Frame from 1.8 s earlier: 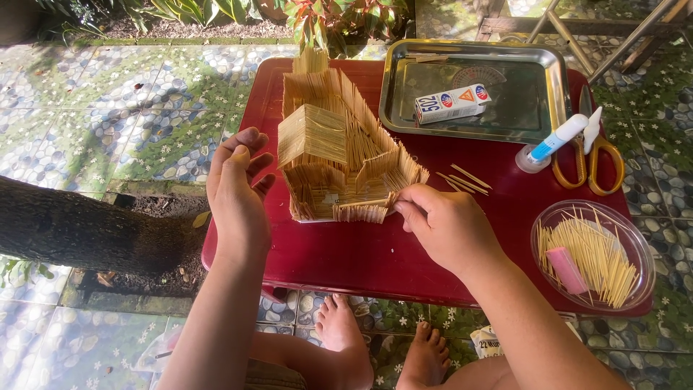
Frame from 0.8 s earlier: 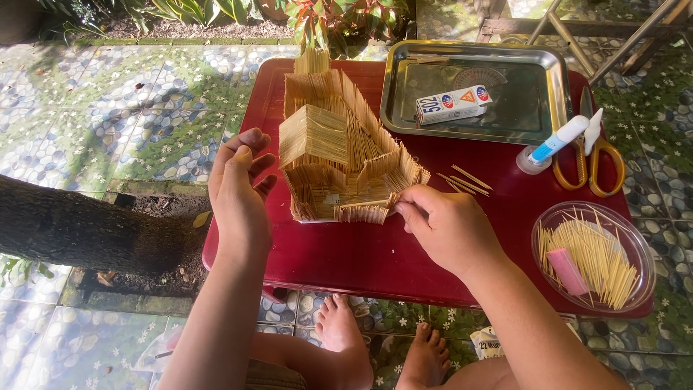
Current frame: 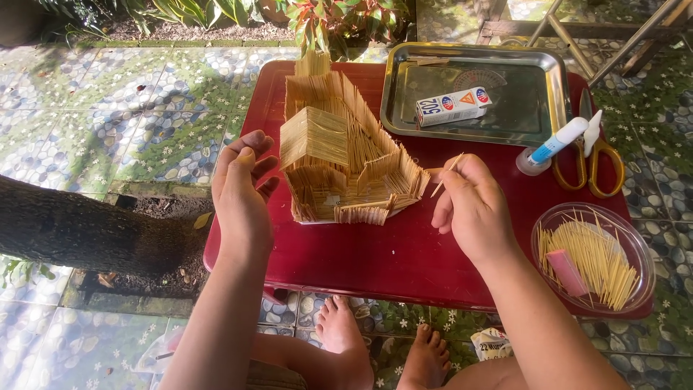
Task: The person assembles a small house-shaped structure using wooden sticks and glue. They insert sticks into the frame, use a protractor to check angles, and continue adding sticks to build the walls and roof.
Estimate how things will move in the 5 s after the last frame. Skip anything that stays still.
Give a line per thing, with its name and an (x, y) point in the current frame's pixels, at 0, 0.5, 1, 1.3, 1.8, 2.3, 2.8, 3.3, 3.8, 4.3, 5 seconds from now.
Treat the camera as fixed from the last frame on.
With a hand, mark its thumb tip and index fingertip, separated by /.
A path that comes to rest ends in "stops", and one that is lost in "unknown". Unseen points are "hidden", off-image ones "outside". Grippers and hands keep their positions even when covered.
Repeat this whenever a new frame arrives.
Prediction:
single toothpick: (447, 175) (459, 173) (458, 174) (456, 174) (456, 174) (467, 173) (445, 186) (458, 177) (392, 210) (370, 224) (289, 177)
left hand: (248, 156)/(261, 137) (247, 157)/(261, 138) (247, 156)/(261, 138) (248, 155)/(262, 139) (259, 159)/(271, 143) (314, 217)/(310, 197) (313, 216)/(304, 213) (306, 190)/(306, 187) (347, 205)/(345, 204) (363, 230)/(362, 225) (291, 183)/(291, 190)
right hand: (449, 175)/(438, 184) (458, 175)/(451, 183) (460, 178)/(452, 185) (456, 180)/(448, 187) (456, 176)/(450, 183) (467, 175)/(459, 185) (448, 183)/(444, 195) (459, 177)/(454, 188) (396, 215)/(395, 222) (371, 231)/(373, 239) (485, 179)/(481, 179)

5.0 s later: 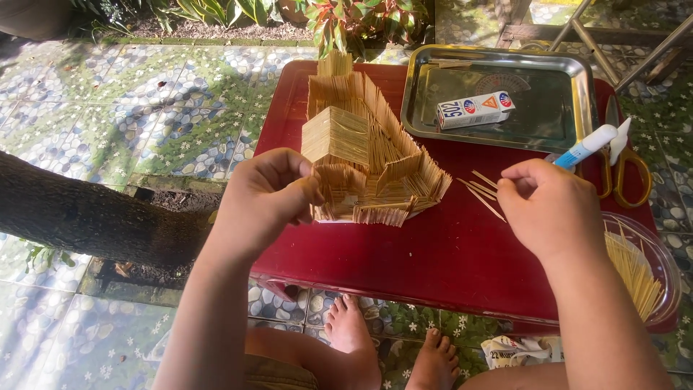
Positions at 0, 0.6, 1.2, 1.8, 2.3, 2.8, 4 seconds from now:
clear plastic protractor: (502, 86) (502, 86) (502, 86) (502, 86) (502, 86) (502, 86) (488, 98)
white 502 glue box: (475, 109) (475, 109) (475, 109) (475, 109) (470, 109) (462, 113) (454, 119)
single toothpick: (313, 173) (364, 200) (277, 153) (252, 157) (259, 156) hidden hidden
left hand: (314, 179)/(314, 186) (365, 216)/(364, 207) (280, 164)/(281, 148) (249, 158)/(252, 145) (257, 157)/(261, 148) (265, 160)/(263, 146) (269, 163)/(268, 146)
right hand: (507, 183)/(502, 183) (481, 193)/(495, 189) (483, 196)/(486, 200) (515, 89)/(492, 61) (511, 108)/(500, 81) (504, 108)/(487, 81) (496, 108)/(497, 102)

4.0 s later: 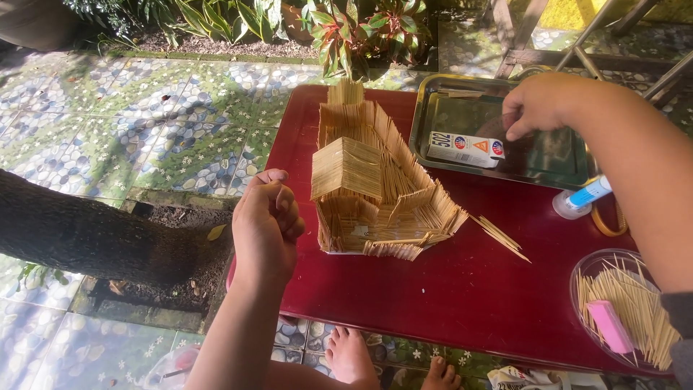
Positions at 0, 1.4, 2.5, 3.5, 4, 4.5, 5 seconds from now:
clear plastic protractor: (501, 129) (367, 288) (362, 280) (362, 281) (364, 279) (363, 279) (332, 264)
left hand: (281, 196)/(281, 179) (347, 283)/(351, 282) (331, 271)/(333, 276) (337, 275)/(344, 283) (336, 268)/(345, 278) (348, 277)/(350, 278) (314, 261)/(309, 276)
right hand: (509, 139)/(510, 132) (385, 291)/(377, 293) (383, 292)/(380, 305) (381, 279)/(378, 296) (380, 277)/(378, 290) (373, 293)/(373, 294) (414, 294)/(377, 291)

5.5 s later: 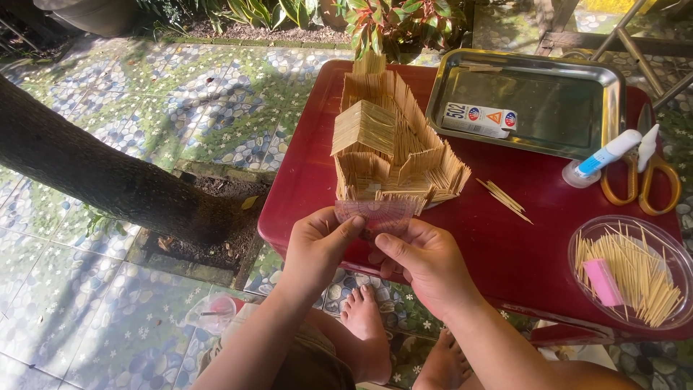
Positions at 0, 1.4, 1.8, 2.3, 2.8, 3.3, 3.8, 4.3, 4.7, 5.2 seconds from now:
clear plastic protractor: (376, 216) (350, 202) (351, 203) (357, 206) (355, 206) (360, 211) (361, 211) (361, 211) stops
left hand: (368, 219)/(370, 225) (337, 209)/(337, 227) (338, 209)/(336, 225) (342, 211)/(345, 226) (342, 207)/(350, 219) (347, 211)/(353, 221) stops
right hand: (380, 237)/(373, 233) (386, 247)/(386, 242) (385, 246)/(383, 239) (473, 201)/(458, 188) (505, 91)/(520, 78) (497, 100)/(509, 85) (533, 98)/(511, 73) (514, 104)/(511, 68) (509, 107)/(493, 79) (508, 109)/(489, 85)

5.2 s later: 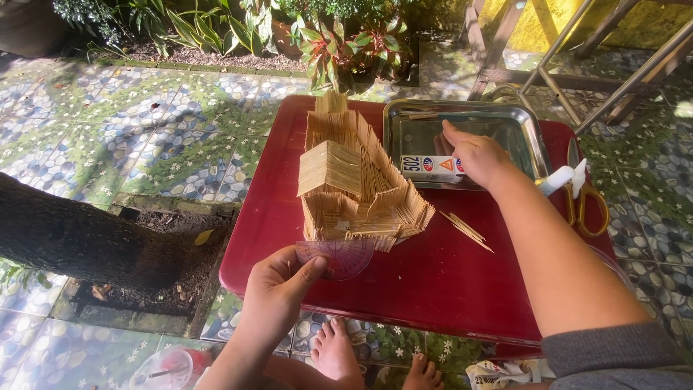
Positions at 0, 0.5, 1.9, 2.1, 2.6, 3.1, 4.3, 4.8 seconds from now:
clear plastic protractor: (337, 259) (336, 257) (345, 228) (334, 241) (353, 244) (354, 244) (357, 246) (360, 245)
left hand: (322, 259)/(327, 270) (321, 258)/(326, 270) (329, 235)/(338, 239) (318, 248)/(327, 257) (340, 250)/(340, 264) (341, 249)/(343, 259) (344, 249)/(343, 260) (347, 250)/(353, 256)
right hand: (462, 147)/(443, 123) (474, 137)/(453, 114) (478, 290)/(466, 272) (451, 287)/(457, 284) (418, 280)/(426, 283) (407, 292)/(413, 287) (414, 366)/(424, 356) (442, 282)/(427, 273)

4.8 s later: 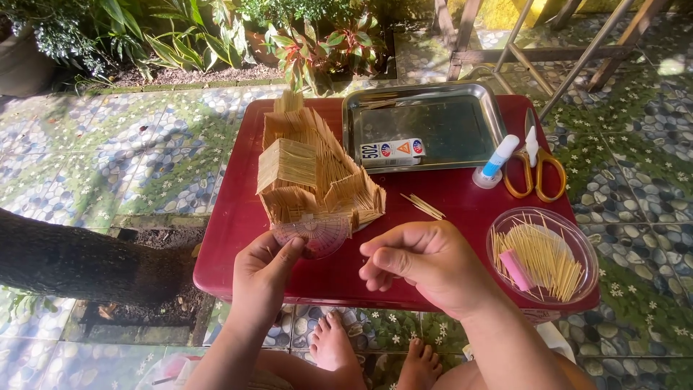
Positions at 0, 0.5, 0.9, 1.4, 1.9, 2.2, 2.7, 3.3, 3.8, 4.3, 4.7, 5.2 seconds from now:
clear plastic protractor: (313, 235) (320, 242) (344, 265) (348, 294) (359, 292) (356, 281) (350, 269) (336, 270) stops
left hand: (299, 241)/(308, 247) (306, 245)/(315, 247) (328, 267)/(338, 265) (411, 158)/(413, 137) (405, 155)/(401, 143) (445, 124)/(442, 112) (287, 236)/(295, 238) (310, 280)/(312, 281) (315, 270)/(316, 275) (300, 270)/(299, 252) (299, 269)/(298, 248) (296, 269)/(302, 257)
right hand: (375, 259)/(364, 252) (358, 268)/(366, 277) (357, 267)/(357, 271) (357, 288)/(382, 308) (367, 292)/(405, 301) (365, 277)/(383, 295) (354, 276)/(353, 273) (348, 271)/(347, 274) (354, 267)/(355, 276) stops

